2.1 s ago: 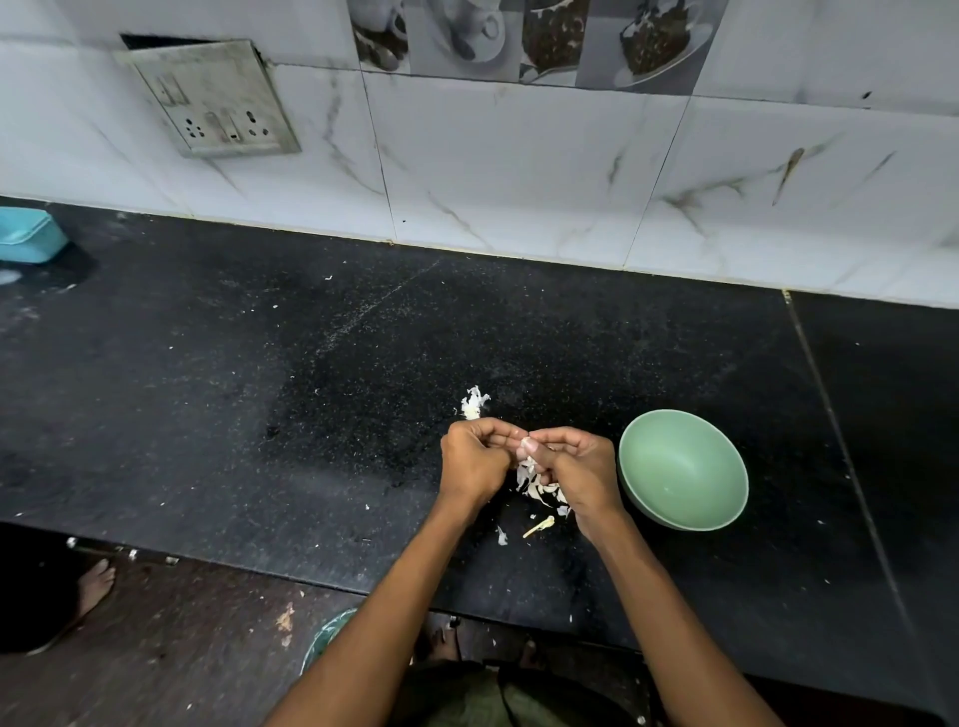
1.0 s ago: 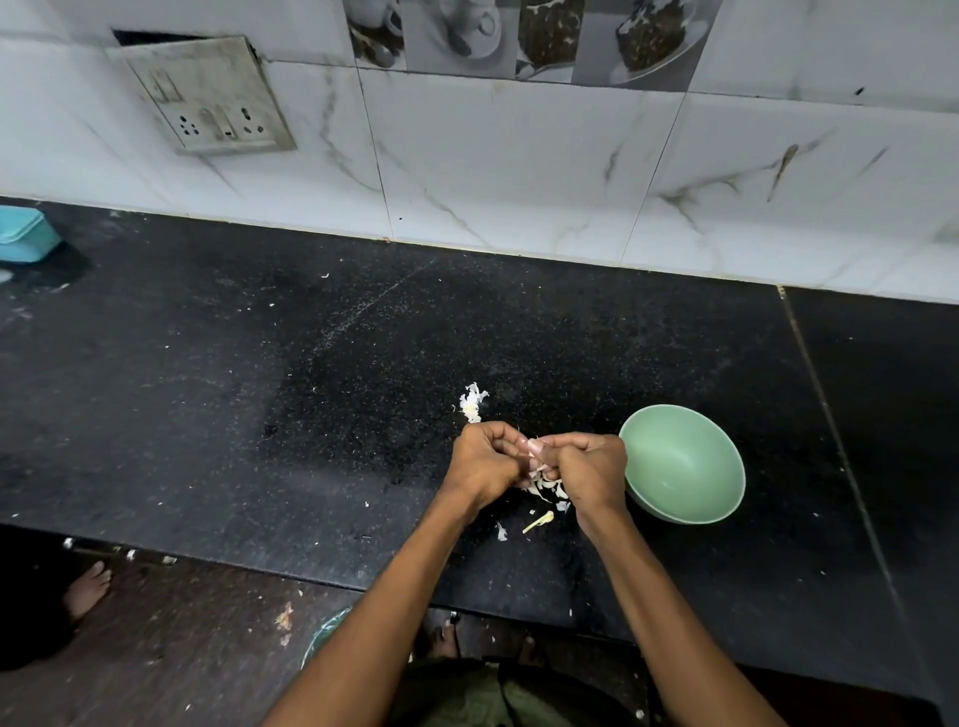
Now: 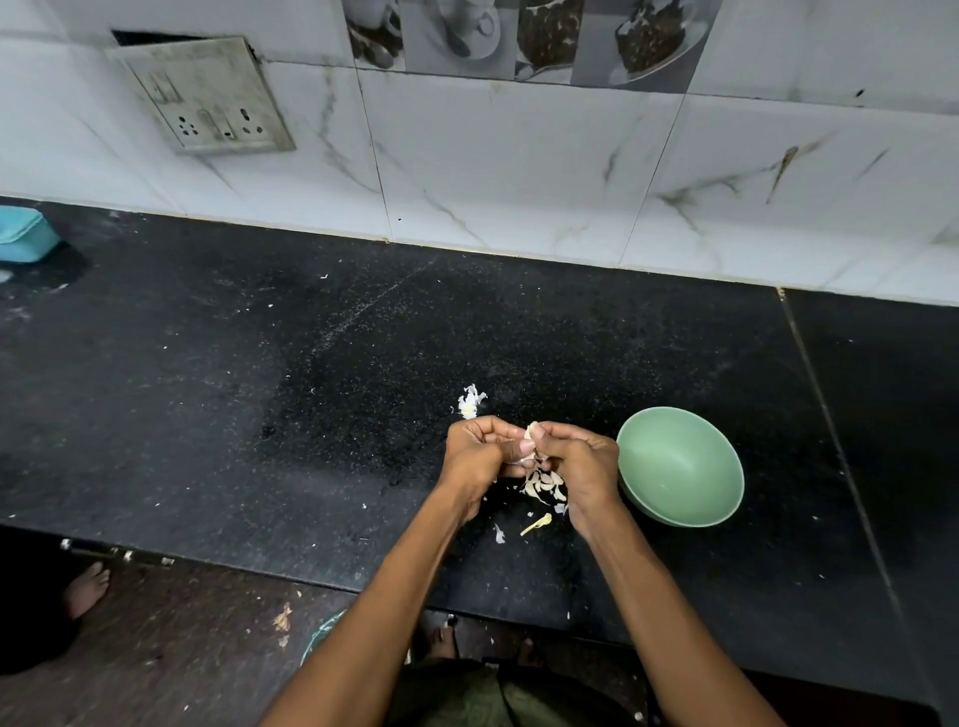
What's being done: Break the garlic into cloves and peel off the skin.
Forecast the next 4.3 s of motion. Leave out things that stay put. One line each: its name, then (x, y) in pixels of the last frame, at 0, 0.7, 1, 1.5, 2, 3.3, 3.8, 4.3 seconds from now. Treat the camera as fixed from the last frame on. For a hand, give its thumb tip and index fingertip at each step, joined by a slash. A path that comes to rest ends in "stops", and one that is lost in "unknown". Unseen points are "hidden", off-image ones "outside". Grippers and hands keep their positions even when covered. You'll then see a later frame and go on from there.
left hand: (533, 449)/(525, 445) (523, 437)/(526, 433) (520, 432)/(529, 436) (517, 434)/(525, 449) (531, 432)/(528, 439) (526, 441)/(527, 447) (516, 460)/(519, 456) (515, 456)/(522, 450)
right hand: (529, 431)/(533, 430) (534, 431)/(534, 424) (530, 433)/(533, 426) (529, 435)/(532, 426) (538, 430)/(538, 424) (535, 447)/(532, 436) (539, 456)/(540, 447) (568, 447)/(547, 423)

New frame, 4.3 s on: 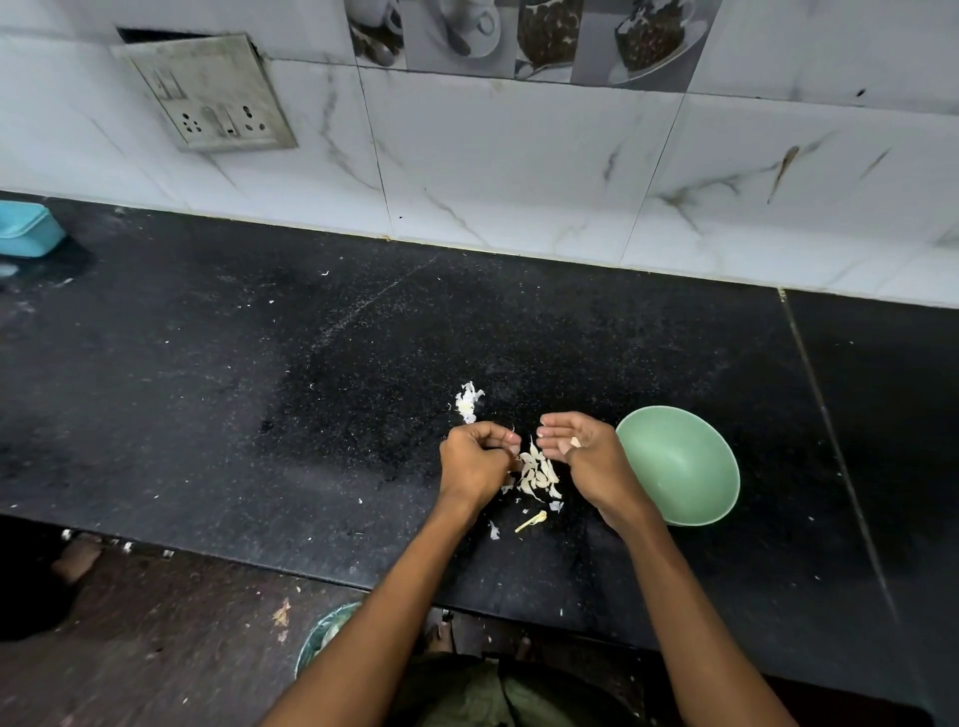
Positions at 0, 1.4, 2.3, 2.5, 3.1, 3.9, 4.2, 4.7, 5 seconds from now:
partial garlic bulb: hidden (533, 451) (529, 444) (536, 434) (530, 436) (535, 430) (537, 433) (534, 448) hidden
left hand: (510, 454)/(518, 447) (525, 450)/(531, 442) (528, 435)/(532, 437) (529, 436)/(535, 426) (542, 442)/(539, 425) (523, 442)/(544, 421) (521, 442)/(546, 422) (522, 448)/(518, 446) (509, 459)/(515, 451)
right hand: (564, 445)/(543, 421) (539, 456)/(538, 449) (528, 455)/(533, 442) (537, 442)/(539, 432) (544, 434)/(539, 431) (545, 435)/(542, 432) (550, 435)/(541, 433) (543, 449)/(540, 440) (559, 469)/(543, 451)

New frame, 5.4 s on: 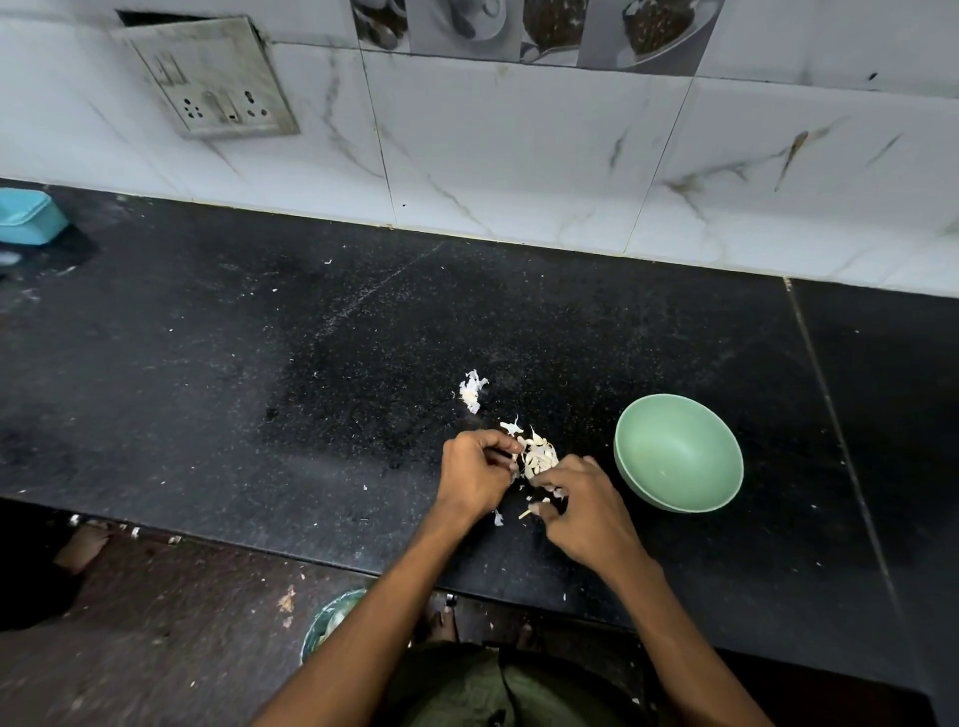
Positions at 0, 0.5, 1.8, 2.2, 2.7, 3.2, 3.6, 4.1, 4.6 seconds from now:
thin yellowish garlic stem: (529, 511) (532, 474) hidden (480, 407) (474, 411) (468, 414) stops
left hand: (501, 473)/(519, 455) (531, 481)/(533, 478) (498, 435)/(501, 448) (460, 409)/(474, 400) (473, 454)/(493, 436) (488, 447)/(493, 416) (506, 502)/(505, 484) (494, 484)/(512, 475) (513, 501)/(508, 476)
right hand: (537, 506)/(531, 485) (545, 482)/(542, 478) (545, 475)/(537, 475) (561, 468)/(544, 453) (515, 466)/(515, 430) (550, 466)/(532, 449) (539, 486)/(537, 448) (567, 489)/(543, 458) (568, 515)/(568, 474)

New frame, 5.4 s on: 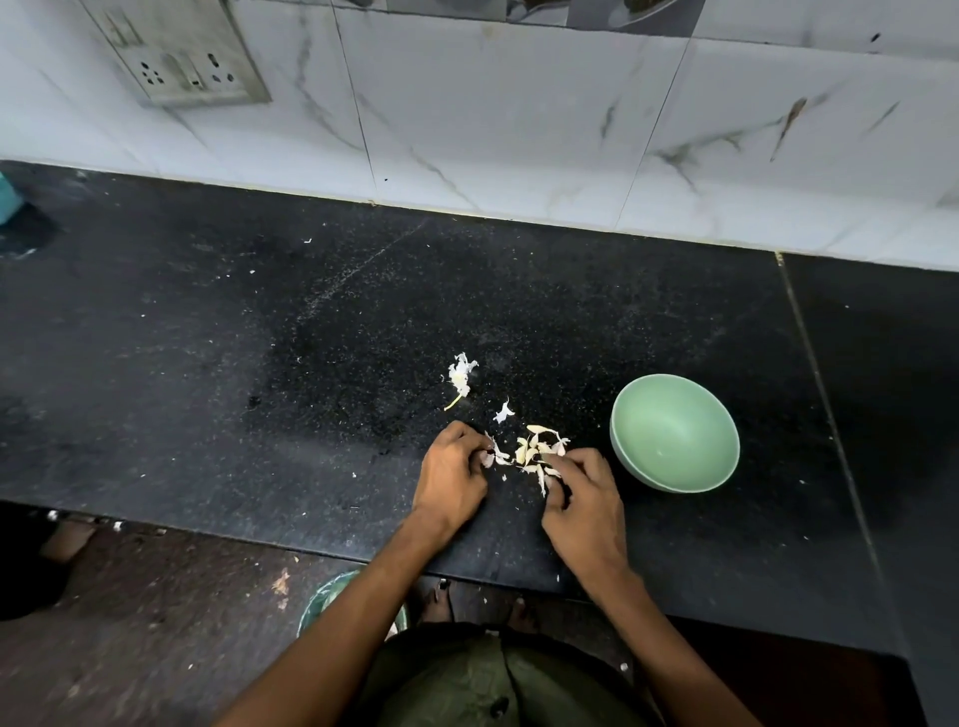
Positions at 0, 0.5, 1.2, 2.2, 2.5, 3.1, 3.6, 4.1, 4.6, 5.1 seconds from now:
small garlic clove: hidden hidden hidden hidden hidden hidden (508, 406) (489, 387) (492, 390) (526, 417)
left hand: (471, 456)/(488, 449) (493, 454)/(496, 454) (504, 458)/(500, 460) (470, 458)/(478, 439) (451, 463)/(474, 436) (435, 464)/(455, 442) (454, 460)/(467, 428) (453, 471)/(469, 440) (468, 457)/(482, 424) (479, 437)/(481, 397)
right hand: (555, 490)/(546, 459) (549, 491)/(536, 469) (540, 475)/(528, 462) (542, 467)/(538, 449) (503, 472)/(483, 454) (518, 416)/(492, 415) (532, 399)/(502, 398) (515, 396)/(488, 403) (500, 391)/(484, 386) (538, 418)/(520, 415)

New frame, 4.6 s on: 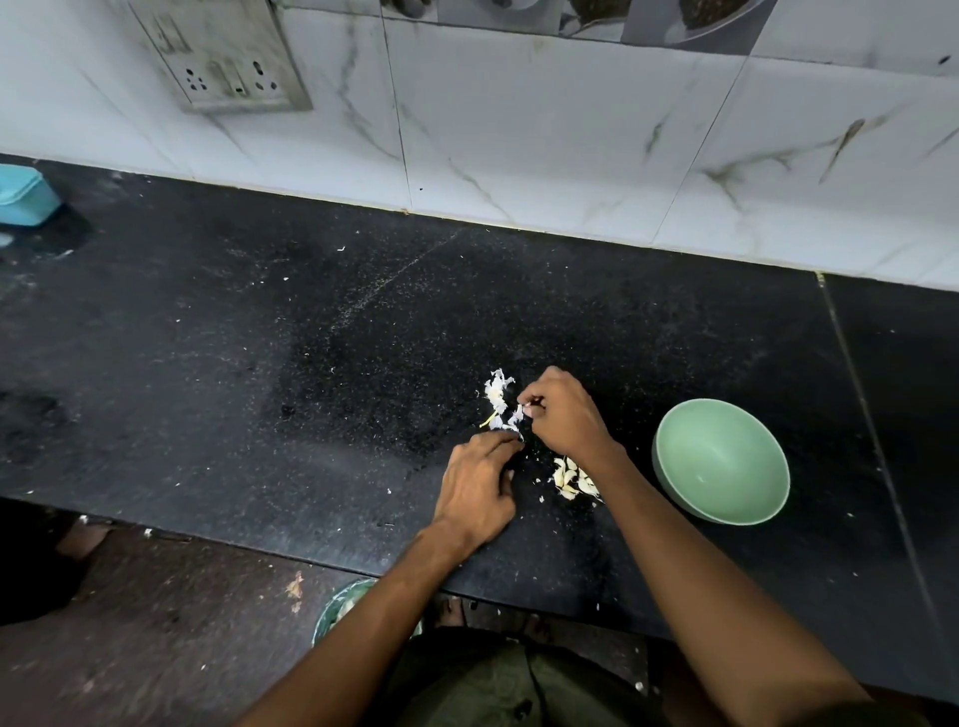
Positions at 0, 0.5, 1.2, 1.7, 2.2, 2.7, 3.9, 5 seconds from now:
small garlic clove: (529, 408) (563, 436) (549, 441) (539, 453) (538, 477) (539, 491) (554, 453) (528, 455)
left hand: (505, 476)/(519, 443) (517, 457)/(518, 415) (493, 473)/(513, 462) (521, 460)/(528, 440) (541, 473)/(545, 479) (546, 500)/(556, 499) (523, 463)/(522, 462) (528, 454)/(516, 445)
right hand: (537, 409)/(521, 403) (576, 438)/(557, 434) (557, 446)/(542, 432) (543, 453)/(542, 447) (538, 486)/(545, 478) (535, 502)/(556, 485) (552, 453)/(560, 451) (529, 460)/(526, 467)

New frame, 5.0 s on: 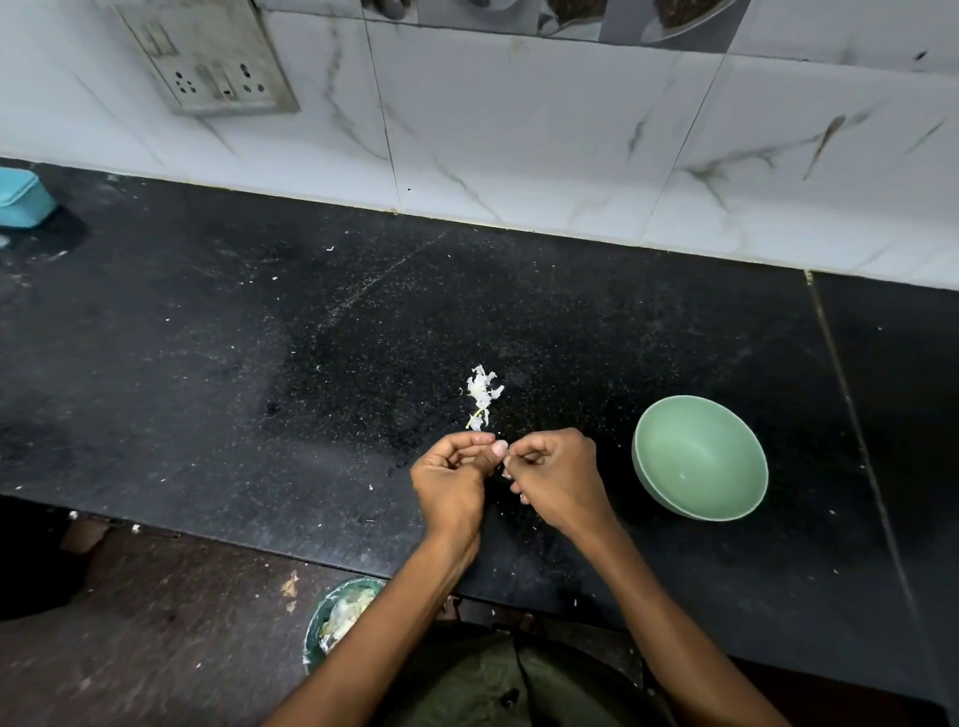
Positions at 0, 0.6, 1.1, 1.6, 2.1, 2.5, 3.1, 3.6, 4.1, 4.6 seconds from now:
small garlic clove: (505, 451) (509, 438) (505, 435) (505, 452) (483, 452) (483, 443) (486, 424) (508, 412) (534, 404) (522, 391)
left hand: (505, 450)/(492, 441) (506, 443)/(507, 436) (490, 449)/(502, 446) (489, 472)/(494, 466) (476, 464)/(476, 466) (475, 450)/(472, 448) (487, 424)/(496, 438) (506, 433)/(521, 423) (525, 429)/(542, 411) (519, 419)/(532, 403)
right hand: (506, 455)/(502, 463) (515, 445)/(501, 451) (517, 447)/(519, 466) (513, 451)/(527, 479) (483, 457)/(486, 451) (482, 444)/(485, 447) (491, 428)/(496, 440) (511, 417)/(518, 418) (543, 408)/(546, 406) (531, 393)/(535, 386)

